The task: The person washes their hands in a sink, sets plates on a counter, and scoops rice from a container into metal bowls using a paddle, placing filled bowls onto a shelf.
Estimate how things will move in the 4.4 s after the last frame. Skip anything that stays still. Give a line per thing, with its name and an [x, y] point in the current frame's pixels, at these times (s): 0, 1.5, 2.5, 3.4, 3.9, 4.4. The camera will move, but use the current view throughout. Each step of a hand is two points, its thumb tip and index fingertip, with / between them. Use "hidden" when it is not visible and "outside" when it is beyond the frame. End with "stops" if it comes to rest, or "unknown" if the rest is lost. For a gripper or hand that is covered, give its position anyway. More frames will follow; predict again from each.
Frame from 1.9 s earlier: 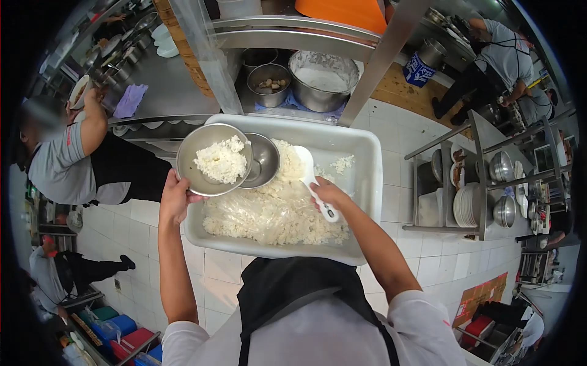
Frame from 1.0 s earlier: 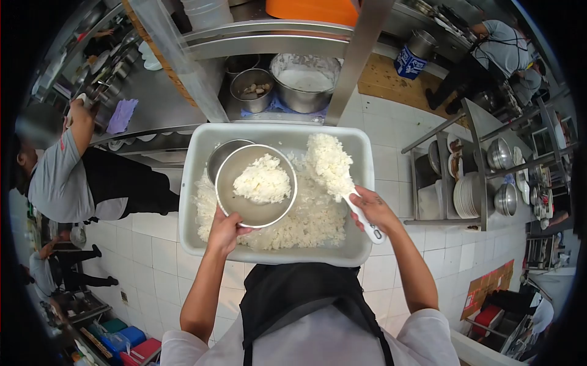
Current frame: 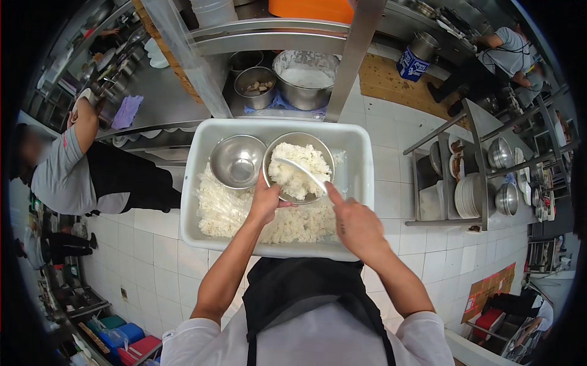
metal bowl: [298, 167] [232, 167] [216, 168] [279, 170] [220, 166] [217, 171]
white rice paddle: [310, 177] [338, 172] [337, 229] [350, 153] [317, 205] [322, 209]
left hand: [280, 186]/[271, 161] [220, 194]/[208, 171] [206, 197]/[194, 176] [258, 192]/[250, 168] [207, 198]/[195, 173] [206, 202]/[195, 178]
right hand: [343, 214]/[332, 180] [370, 203]/[362, 178] [343, 227]/[340, 231] [366, 193]/[366, 165] [322, 210]/[323, 205] [330, 215]/[325, 213]

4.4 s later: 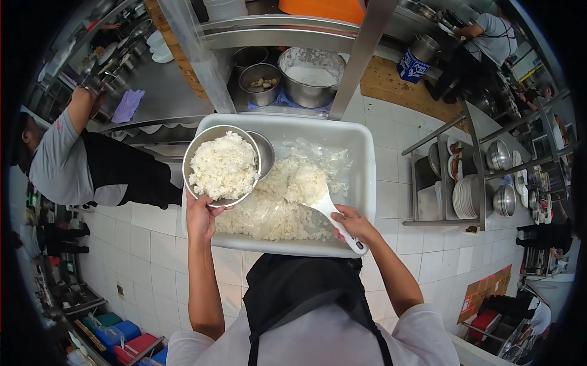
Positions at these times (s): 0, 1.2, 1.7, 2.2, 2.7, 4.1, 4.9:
metal bowl: [222, 166] [297, 167] [284, 157] [275, 159] [376, 149] outside outside
white rice paddle: [326, 205] [314, 178] [330, 194] [334, 218] stops
left hand: [210, 196]/[199, 172] [275, 190]/[267, 166] [265, 180]/[256, 157] [253, 185]/[245, 158] [341, 161]/[336, 122] [239, 237]/[224, 211] [297, 240]/[271, 223]
right hand: [333, 212]/[328, 210] [363, 208]/[341, 175] [382, 227]/[361, 196] [345, 203]/[344, 182] [410, 163]/[399, 149] outside outside

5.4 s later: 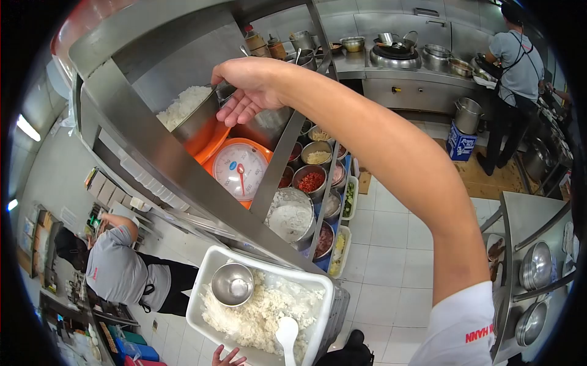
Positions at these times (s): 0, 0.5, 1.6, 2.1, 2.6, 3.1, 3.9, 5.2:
metal bowl: [191, 114] [193, 112] [346, 100] [286, 323] [294, 308] stops
metal bowl: [232, 285] [232, 285] [236, 284] [209, 280] [191, 297] [179, 290] [173, 288] [174, 294]
white rice paddle: [288, 340] [288, 340] [288, 340] [288, 340] [288, 340] [282, 340] [259, 313] [267, 296]
left hand: [232, 362]/[222, 346] [236, 356]/[232, 344] [217, 284]/[215, 279] [194, 284]/[196, 278] [181, 306]/[182, 300] [172, 304]/[174, 296] [168, 302]/[166, 290] [166, 306]/[165, 292]
right hand: [217, 79]/[223, 82] [204, 91]/[209, 102] [398, 103]/[379, 125] [302, 350]/[302, 349] [297, 325]/[298, 323] [273, 355]/[284, 351] [246, 313]/[250, 310] [258, 315]/[265, 303]

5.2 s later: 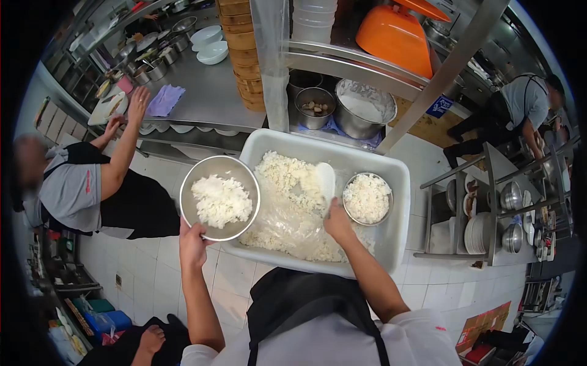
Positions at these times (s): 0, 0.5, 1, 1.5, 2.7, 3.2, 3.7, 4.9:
metal bowl: [220, 198] [210, 218] [237, 171] [285, 167] [217, 211] [287, 177] [287, 178] [213, 201]
white rice paddle: [328, 190] [302, 196] [332, 211] [352, 212] [307, 190] [359, 194] [303, 185] [298, 195]
left hand: [203, 225]/[195, 203] [199, 244]/[192, 228] [223, 194]/[216, 175] [270, 183]/[264, 160] [205, 238]/[191, 214] [268, 196]/[262, 172] [269, 197]/[262, 173] [200, 228]/[187, 206]
right hand: [330, 211]/[337, 196] [302, 192]/[305, 185] [338, 214]/[335, 206] [354, 221]/[350, 210] [312, 191]/[306, 187] [362, 209]/[358, 191] [332, 222]/[320, 190] [301, 193]/[296, 193]

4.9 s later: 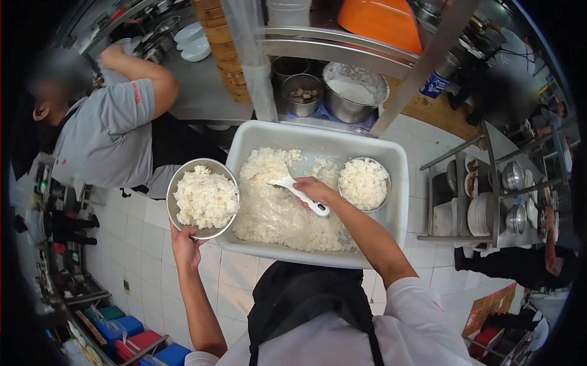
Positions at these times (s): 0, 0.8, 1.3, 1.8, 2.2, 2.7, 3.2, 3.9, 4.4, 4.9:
metal bowl: [204, 199] hidden hidden [276, 176] [270, 179] [265, 182] [269, 178] [274, 172] [289, 176] [263, 167]
white rice paddle: [292, 185] hidden hidden [320, 199] [323, 200] [318, 197] [324, 185] [332, 169] [304, 185] [356, 208]

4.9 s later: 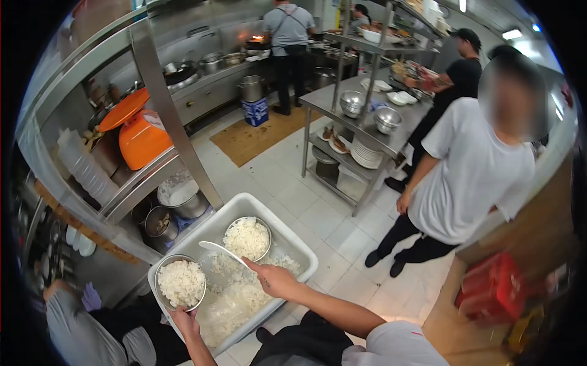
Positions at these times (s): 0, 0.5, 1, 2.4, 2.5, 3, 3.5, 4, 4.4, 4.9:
metal bowl: [181, 283] [170, 286] [172, 284] [176, 273] [175, 273] [170, 282] [169, 284] [163, 291] [155, 313] [155, 346]
white rice paddle: [231, 254] [217, 279] [225, 273] [232, 268] [233, 268] [227, 277] [231, 278] [222, 274] [209, 263] [198, 286]
left hand: [184, 303]/[172, 290] [171, 306]/[157, 292] [174, 305]/[160, 294] [170, 296]/[163, 287] [172, 296]/[163, 285] [168, 299]/[161, 290] [162, 300]/[160, 293] [165, 313]/[152, 301] [159, 334]/[144, 325] [164, 365]/[150, 360]
right hand: [263, 278]/[244, 254] [242, 295]/[229, 275] [251, 291]/[237, 271] [257, 289]/[246, 268] [259, 289]/[249, 268] [255, 296]/[239, 276] [251, 295]/[242, 276] [244, 288]/[236, 275] [223, 269]/[218, 258] [200, 286]/[195, 284]

